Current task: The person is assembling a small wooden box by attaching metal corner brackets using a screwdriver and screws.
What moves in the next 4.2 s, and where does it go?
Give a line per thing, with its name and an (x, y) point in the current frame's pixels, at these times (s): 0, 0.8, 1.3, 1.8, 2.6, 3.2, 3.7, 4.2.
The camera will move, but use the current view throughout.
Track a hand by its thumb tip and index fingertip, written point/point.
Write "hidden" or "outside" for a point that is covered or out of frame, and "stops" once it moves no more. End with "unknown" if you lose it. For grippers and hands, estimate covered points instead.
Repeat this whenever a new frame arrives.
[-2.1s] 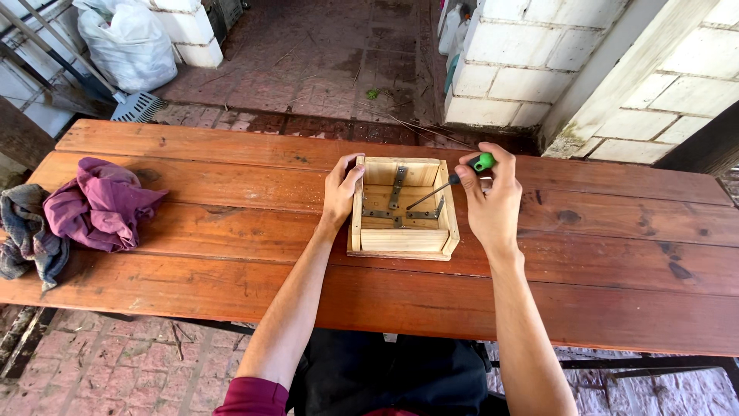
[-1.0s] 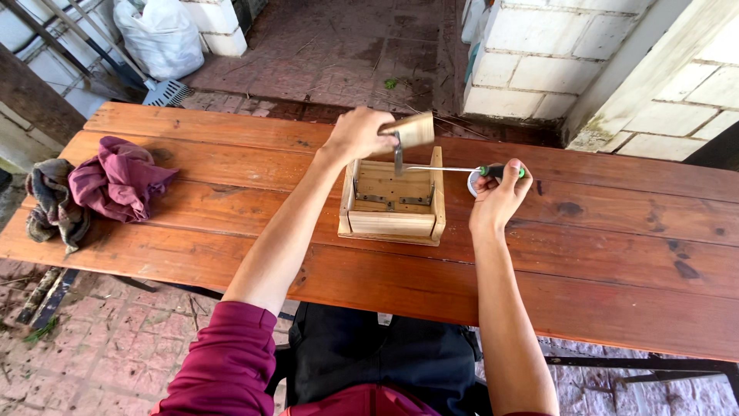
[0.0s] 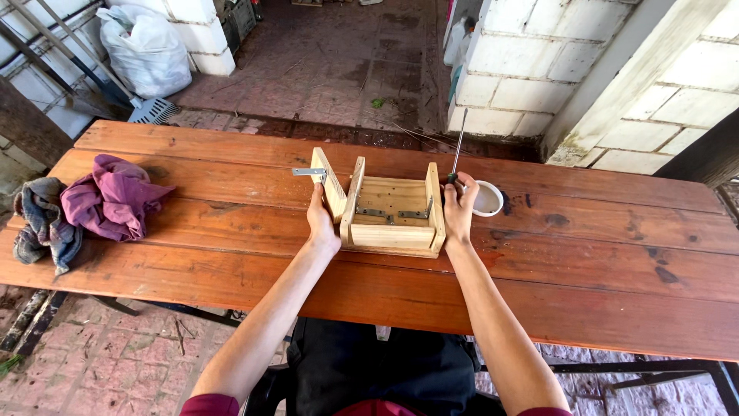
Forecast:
green and black screwdriver: (456, 165) (452, 164) (452, 164) (451, 165) (456, 161) (470, 208) (482, 238) (519, 236)
small wooden panel with metal bracket: (329, 184) (328, 173) (328, 173) (329, 173) (334, 173) (366, 253) (391, 266) (401, 263)
left hand: (320, 178)/(340, 178) (320, 167)/(342, 166) (322, 165)/(340, 168) (323, 167)/(333, 171) (328, 166)/(342, 165) (367, 255)/(363, 246) (397, 271)/(395, 241) (404, 269)/(408, 243)
right hand: (450, 186)/(461, 174) (447, 183)/(457, 171) (449, 183)/(459, 171) (450, 183)/(459, 171) (453, 179)/(462, 166) (471, 226)/(478, 212) (491, 260)/(491, 240) (537, 232)/(557, 207)

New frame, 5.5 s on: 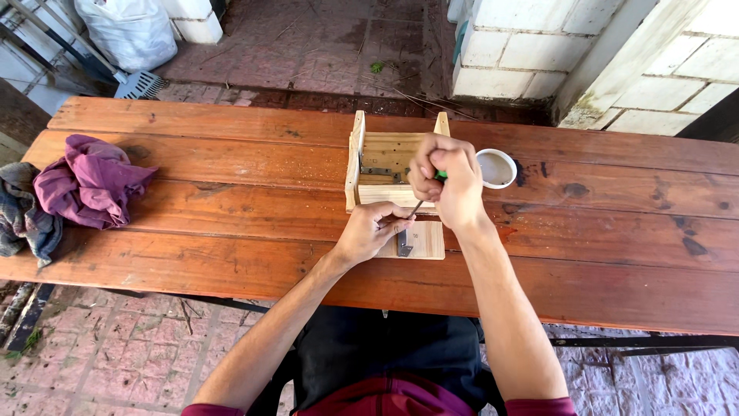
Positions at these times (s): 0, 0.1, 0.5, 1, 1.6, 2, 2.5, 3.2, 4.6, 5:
green and black screwdriver: (424, 198) (421, 194) (415, 184) (425, 192) (405, 181) (412, 181) (426, 187) (409, 182) (416, 186) (408, 190)
right hand: (432, 157)/(430, 175) (420, 150)/(422, 172) (432, 117)/(415, 137) (444, 140)/(427, 160) (407, 129)/(396, 153) (420, 128)/(405, 139) (442, 132)/(434, 161) (414, 127)/(393, 136) (440, 138)/(433, 140) (415, 136)/(409, 145)

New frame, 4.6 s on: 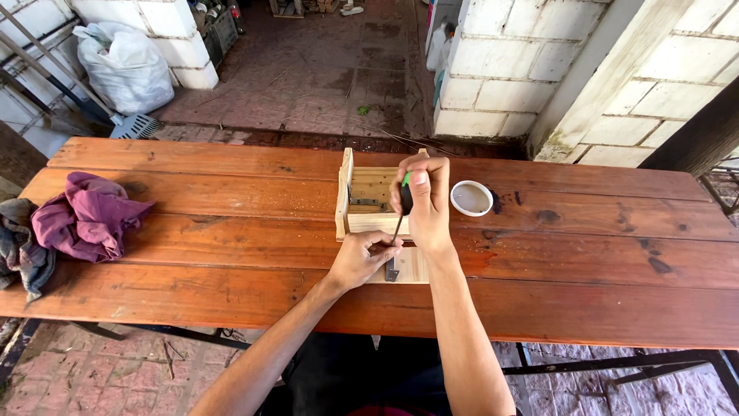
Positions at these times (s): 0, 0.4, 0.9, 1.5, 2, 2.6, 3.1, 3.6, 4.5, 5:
left hand: (401, 250)/(401, 243) (397, 248)/(399, 246) (398, 249)/(400, 246) (397, 250)/(401, 245) (397, 247)/(402, 243) (399, 249)/(401, 244) (399, 250)/(394, 246) (399, 251)/(389, 247) stops
right hand: (422, 169)/(416, 171) (400, 167)/(394, 175) (426, 164)/(413, 175) (407, 166)/(400, 173) (429, 158)/(406, 181) (421, 167)/(403, 187) (415, 185)/(393, 178) (386, 234)/(393, 224) (394, 234)/(388, 226) (390, 238)/(387, 231)

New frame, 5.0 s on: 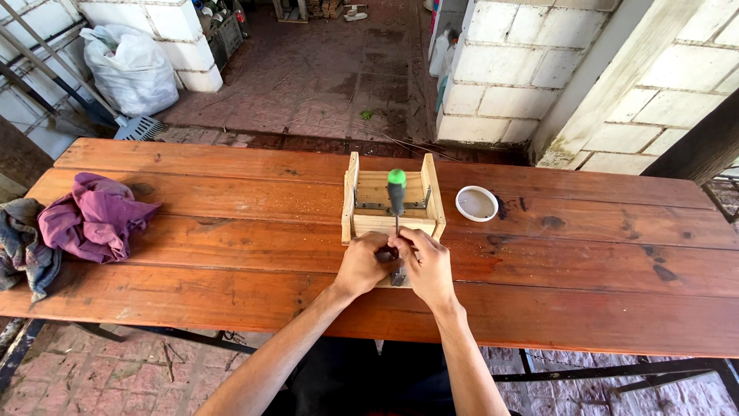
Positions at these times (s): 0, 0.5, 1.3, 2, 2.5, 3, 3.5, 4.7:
green and black screwdriver: (396, 214) (450, 212) (508, 236) (509, 237) (509, 237) hidden hidden (534, 199)
small metal screw: hidden (402, 257) (393, 240) (397, 240) (414, 245) hidden hidden hidden
left hand: (403, 259)/(393, 255) (401, 262)/(403, 255) (397, 243)/(400, 231) (393, 256)/(397, 230) (400, 255)/(401, 232) (402, 258)/(405, 254) stops
right hand: (395, 241)/(392, 234) (433, 242)/(429, 236) (505, 255)/(510, 253) (391, 251)/(402, 254) (418, 250)/(416, 247) (483, 182)/(482, 180) (472, 198)/(473, 199) (532, 196)/(534, 190)

